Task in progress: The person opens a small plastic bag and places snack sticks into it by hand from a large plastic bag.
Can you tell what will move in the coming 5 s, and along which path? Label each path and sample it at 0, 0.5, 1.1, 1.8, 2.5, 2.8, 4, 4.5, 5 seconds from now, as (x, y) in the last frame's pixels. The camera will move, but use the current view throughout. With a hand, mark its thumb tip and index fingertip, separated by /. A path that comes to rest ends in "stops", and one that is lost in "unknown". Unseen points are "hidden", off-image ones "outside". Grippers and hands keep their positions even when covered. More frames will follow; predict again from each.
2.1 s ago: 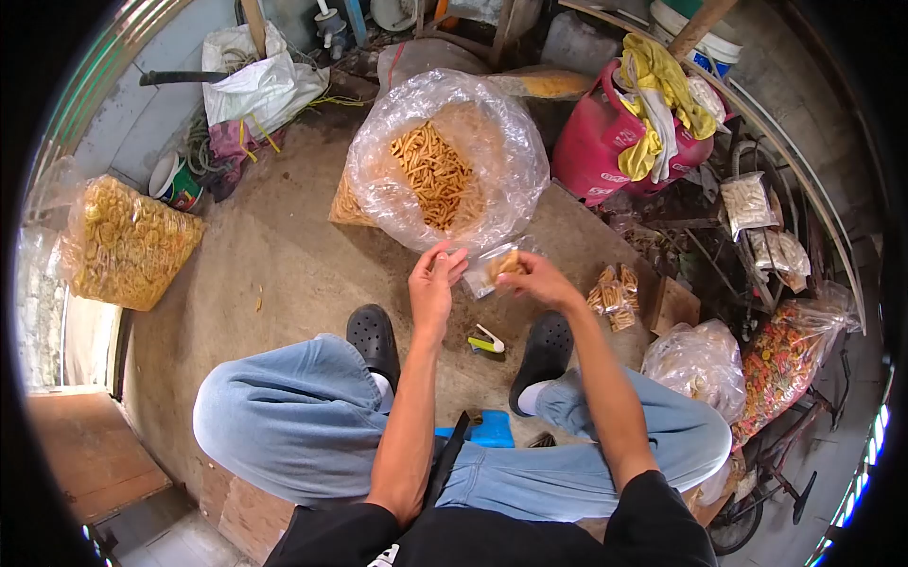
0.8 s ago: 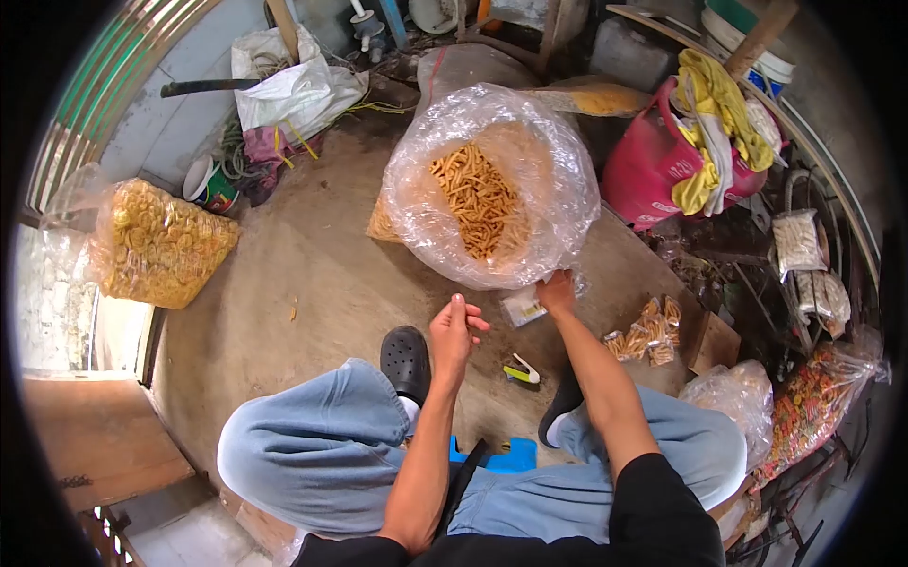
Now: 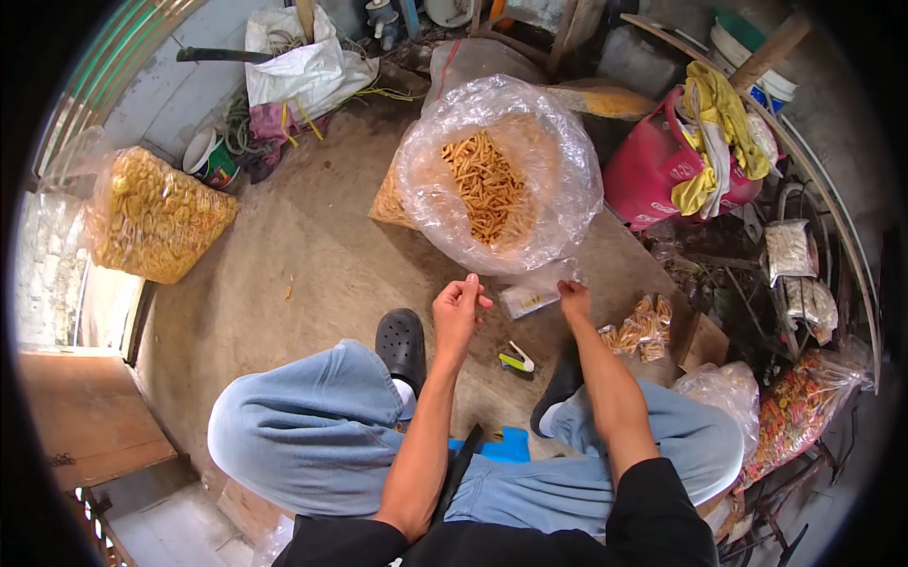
small clear plastic bag: (558, 282) (540, 292) (538, 251) (518, 303) (508, 346) (529, 312) (492, 264) (493, 270) (480, 263)
left hand: (473, 273)/(482, 289) (488, 284)/(492, 300) (520, 203)/(538, 199) (512, 280)/(496, 275) (532, 346)/(487, 322) (514, 312)/(506, 283) (413, 224)/(464, 239) (460, 233)/(475, 236) (442, 226)/(457, 267)
right hand: (558, 283)/(562, 283) (577, 278)/(573, 282) (560, 257)/(561, 249) (543, 284)/(541, 256) (539, 323)/(534, 309) (566, 297)/(568, 291) (548, 299)/(534, 234) (521, 321)/(506, 270) (514, 295)/(510, 259)

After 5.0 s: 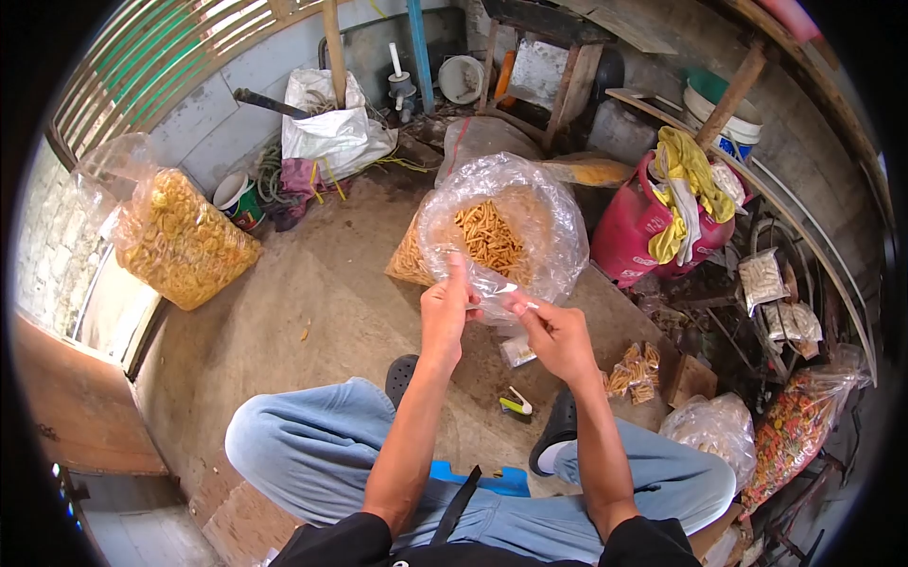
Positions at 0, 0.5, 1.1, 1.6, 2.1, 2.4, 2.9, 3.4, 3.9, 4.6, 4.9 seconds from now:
small clear plastic bag: (490, 292) (500, 289) (485, 280) (482, 281) (483, 305) (489, 310) (464, 298) (490, 310) (505, 310) (504, 308) (506, 323)
left hand: (463, 263)/(472, 296) (470, 268)/(475, 277) (455, 264)/(473, 270) (454, 265)/(472, 268) (442, 267)/(475, 270) (449, 270)/(478, 274) (422, 269)/(458, 277) (459, 277)/(485, 283) (475, 278)/(478, 274) (475, 275)/(485, 272) (496, 282)/(517, 289)
right hand: (515, 316)/(512, 290) (555, 284)/(531, 277) (508, 336)/(502, 291) (495, 345)/(491, 284) (489, 352)/(476, 313) (499, 346)/(481, 320) (491, 359)/(472, 326) (510, 315)/(510, 293) (528, 308)/(528, 298) (530, 304)/(532, 296) (518, 315)/(519, 302)

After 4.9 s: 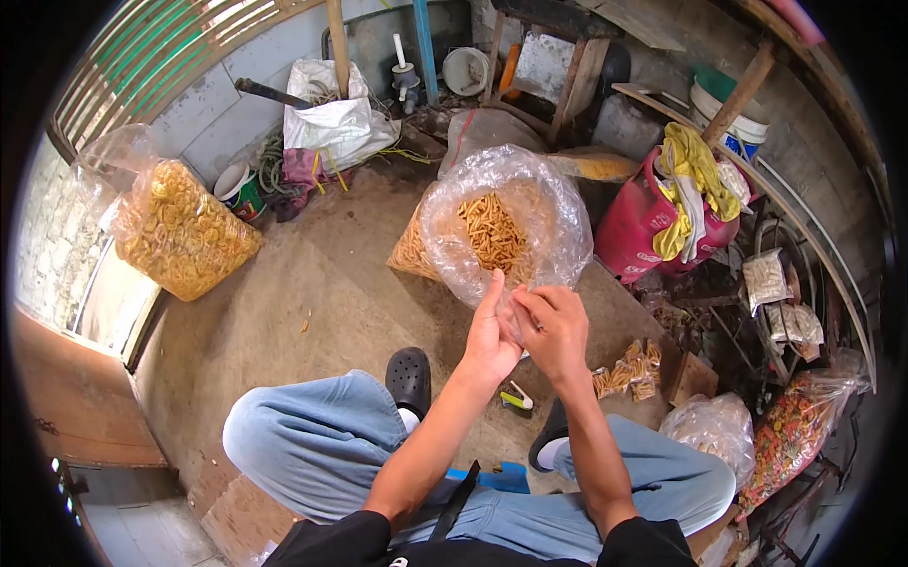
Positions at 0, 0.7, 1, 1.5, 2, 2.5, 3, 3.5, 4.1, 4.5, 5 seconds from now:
small clear plastic bag: (509, 318) (476, 304) (469, 297) (462, 300) (463, 298) (464, 295) (459, 289) (463, 281) (474, 262) (494, 272) (506, 272)
curved yellow snack sticks: hidden hidden hidden hidden hidden hidden (517, 263) (531, 273) (507, 271) (497, 281) (501, 284)
left hand: (500, 275)/(521, 282) (458, 275)/(460, 288) (449, 269)/(454, 280) (438, 267)/(449, 281) (436, 267)/(450, 283) (442, 266)/(454, 281) (433, 261)/(448, 270) (433, 270)/(443, 265) (456, 268)/(473, 252) (469, 277)/(489, 256) (450, 267)/(475, 255)
right hand: (522, 310)/(523, 296) (534, 279)/(532, 275) (502, 274)/(499, 264) (492, 283)/(489, 274) (505, 268)/(504, 265) (503, 276)/(499, 275) (519, 267)/(516, 264) (553, 265)/(550, 261) (530, 283)/(533, 276) (519, 292)/(520, 279) (540, 304)/(530, 280)

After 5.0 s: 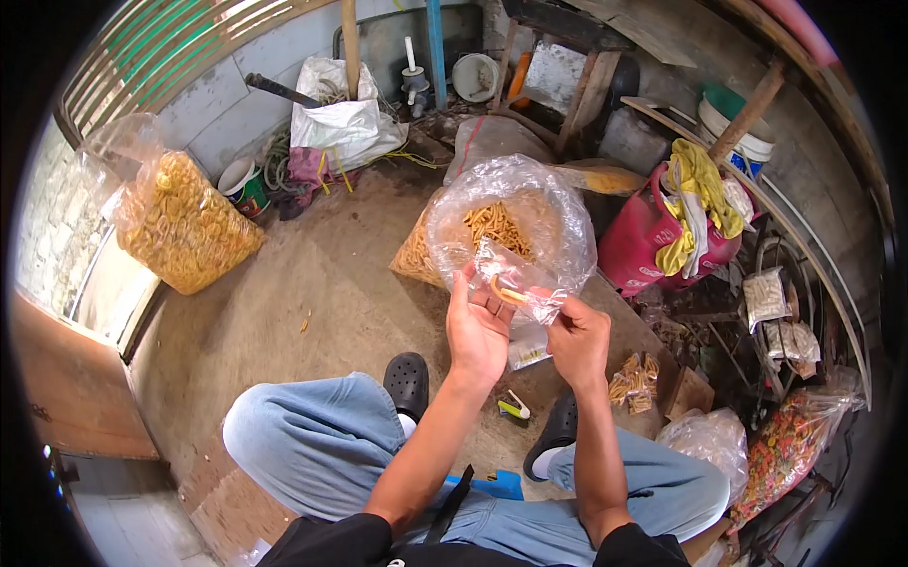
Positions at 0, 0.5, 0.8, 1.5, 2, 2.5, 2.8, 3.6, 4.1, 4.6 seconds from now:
small clear plastic bag: (514, 283) (503, 283) (508, 291) (505, 287) (498, 296) (497, 296) (504, 293) (503, 293) (493, 295) (487, 301)
curved yellow snack sticks: (508, 295) (508, 295) (504, 295) (501, 290) (488, 297) (487, 297) (490, 293) (490, 297) (479, 296) (475, 301)
left hand: (458, 276)/(483, 265) (483, 279)/(500, 271) (481, 282)/(493, 273) (466, 279)/(491, 268) (459, 278)/(479, 266) (461, 288)/(474, 273) (470, 282)/(491, 261) (470, 278)/(485, 269) (456, 275)/(468, 272) (456, 278)/(467, 274)
right hand: (545, 316)/(537, 292) (529, 310)/(529, 292) (531, 314)/(528, 296) (529, 306)/(531, 294) (527, 317)/(521, 296) (522, 326)/(522, 296) (519, 320)/(511, 297) (518, 319)/(511, 296) (521, 321)/(519, 305) (518, 308)/(520, 295)

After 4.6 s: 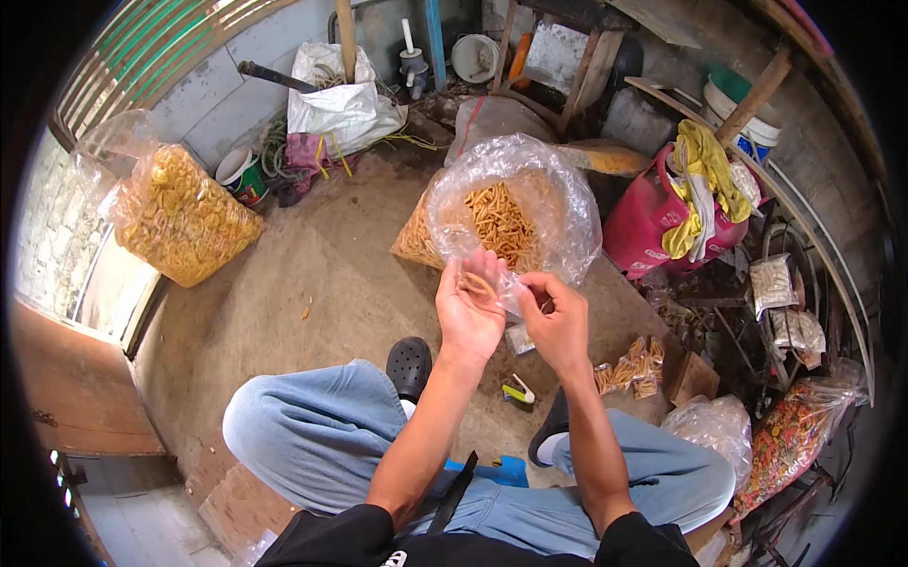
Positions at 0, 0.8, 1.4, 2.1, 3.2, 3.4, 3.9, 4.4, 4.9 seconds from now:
small clear plastic bag: (490, 285) (469, 290) (472, 290) (470, 287) (466, 284) (466, 283) (463, 284) (459, 280) (467, 276)
curved yellow snack sticks: (477, 285) (459, 290) (462, 288) (460, 285) (456, 281) (458, 280) (454, 280) (450, 278) (461, 277)
left hand: (457, 261)/(469, 257) (445, 266)/(452, 257) (449, 270)/(458, 259) (448, 268)/(458, 256) (446, 264)/(456, 253) (446, 264)/(456, 252) (440, 264)/(448, 259) (437, 263)/(442, 260) (442, 261)/(460, 247)
right hand: (521, 292)/(523, 278) (528, 301)/(525, 285) (508, 266)/(505, 263) (500, 272)/(502, 274) (522, 244)/(519, 242) (525, 243)/(524, 244) (530, 255)/(531, 255) (536, 254)/(538, 254) (542, 257)/(543, 258)

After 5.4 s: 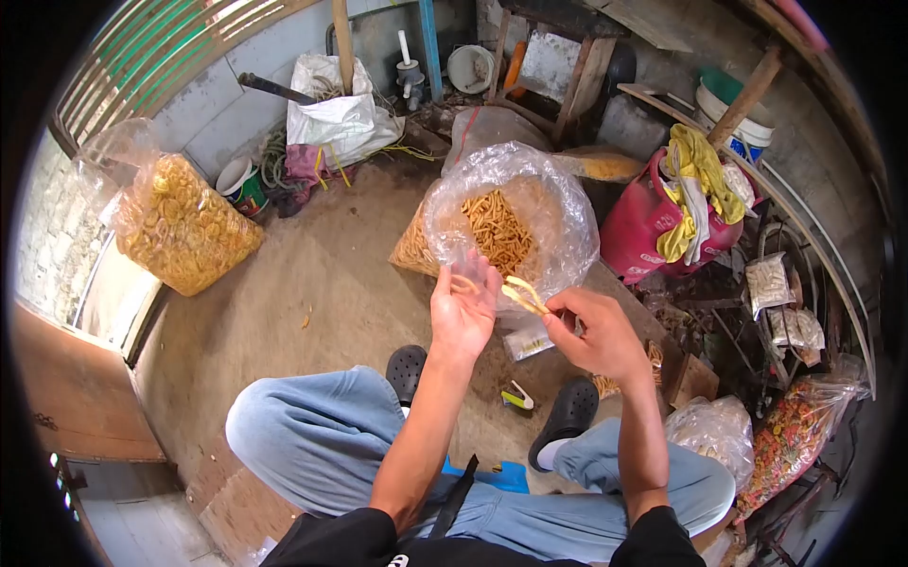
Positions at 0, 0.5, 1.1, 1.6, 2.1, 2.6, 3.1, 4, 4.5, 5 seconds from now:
small clear plastic bag: (474, 283) (483, 286) (488, 289) (495, 284) (498, 285) (504, 288) (500, 288) (513, 279) (504, 284) (502, 296)
curved yellow snack sticks: (464, 283) (470, 285) (475, 289) (486, 293) (482, 291) (485, 291) (481, 290) (497, 285) (493, 293) (484, 302)
pair of long yellow snack sticks: (525, 295) (508, 303) (510, 309) (502, 282) (497, 282) (496, 286) (491, 284) (502, 278) (500, 287) (491, 296)
left hand: (442, 266)/(457, 258) (447, 269)/(460, 263) (453, 273)/(469, 264) (464, 272)/(491, 257) (457, 278)/(490, 262) (463, 282)/(496, 268) (465, 277)/(493, 267) (488, 281)/(514, 271) (473, 266)/(493, 266) (469, 270)/(482, 270)
right hand: (552, 319)/(553, 313) (533, 324)/(539, 319) (538, 328)/(541, 325) (523, 307)/(525, 297) (524, 306)/(525, 295) (534, 302)/(532, 293) (522, 308)/(527, 296) (530, 304)/(535, 292) (533, 310)/(523, 295) (520, 319)/(509, 299)

